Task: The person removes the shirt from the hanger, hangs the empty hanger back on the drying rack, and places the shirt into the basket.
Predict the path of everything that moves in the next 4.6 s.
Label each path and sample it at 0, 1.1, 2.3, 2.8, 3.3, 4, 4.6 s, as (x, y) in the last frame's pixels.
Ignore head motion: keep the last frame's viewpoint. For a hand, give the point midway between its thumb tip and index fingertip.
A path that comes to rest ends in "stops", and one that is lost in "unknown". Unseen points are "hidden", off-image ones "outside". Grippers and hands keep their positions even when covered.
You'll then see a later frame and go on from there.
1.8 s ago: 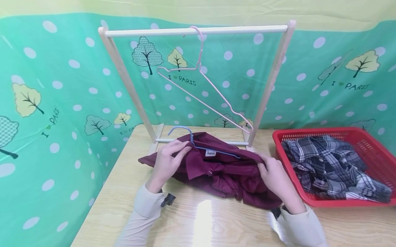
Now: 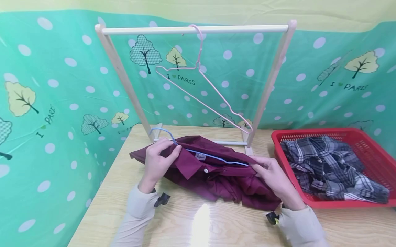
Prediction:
blue wire hanger: (181, 156) (183, 154) (185, 156) (190, 158) (191, 159) (198, 158) (203, 158)
left hand: (176, 148) (175, 146) (177, 148) (185, 148) (188, 149) (183, 147) (180, 149)
right hand: (247, 162) (243, 162) (249, 159) (241, 161) (236, 165) (242, 161) (248, 159)

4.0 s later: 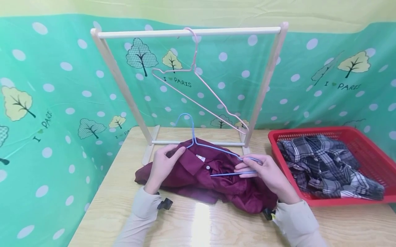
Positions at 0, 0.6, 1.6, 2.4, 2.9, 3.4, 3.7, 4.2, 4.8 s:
blue wire hanger: (196, 160) (201, 159) (216, 158) (229, 152) (239, 147) (244, 143) stops
left hand: (181, 149) (178, 151) (172, 154) (166, 155) (167, 157) (168, 157) (168, 156) (157, 143) (130, 111)
right hand: (240, 161) (246, 160) (262, 158) (277, 157) (288, 157) (295, 155) stops

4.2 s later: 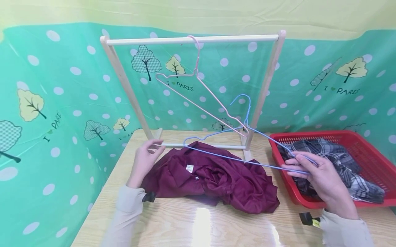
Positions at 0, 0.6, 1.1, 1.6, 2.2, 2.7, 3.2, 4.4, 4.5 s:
blue wire hanger: (245, 144) (245, 144) (245, 142) (249, 136) (259, 118) (268, 103) (260, 92) (249, 97) (248, 97)
left hand: (160, 144) (134, 113) (136, 107) stops
right hand: (294, 157) (293, 156) (293, 155) (295, 151) (304, 141) (313, 131) (304, 120) (285, 127) (284, 130)

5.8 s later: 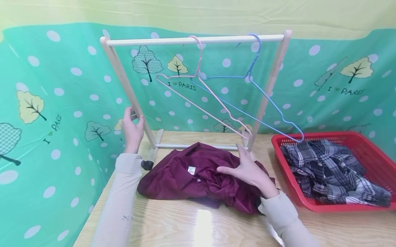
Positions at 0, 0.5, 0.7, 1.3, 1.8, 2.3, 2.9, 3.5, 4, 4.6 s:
maroon shirt: (210, 178) (210, 178) (210, 178) (210, 180) (209, 181) (209, 184) (209, 185) (223, 170) (243, 164) (267, 167)
right hand: (227, 155) (212, 160) (208, 164) (204, 178) (205, 180) (206, 185) (213, 177) (224, 163) (243, 154) (280, 152)

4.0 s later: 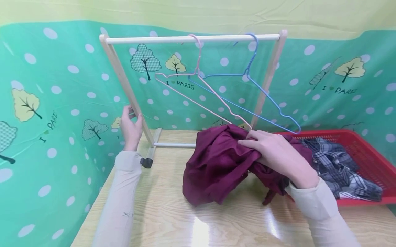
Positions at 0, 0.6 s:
maroon shirt: (241, 161) (264, 163)
right hand: (241, 152) (277, 149)

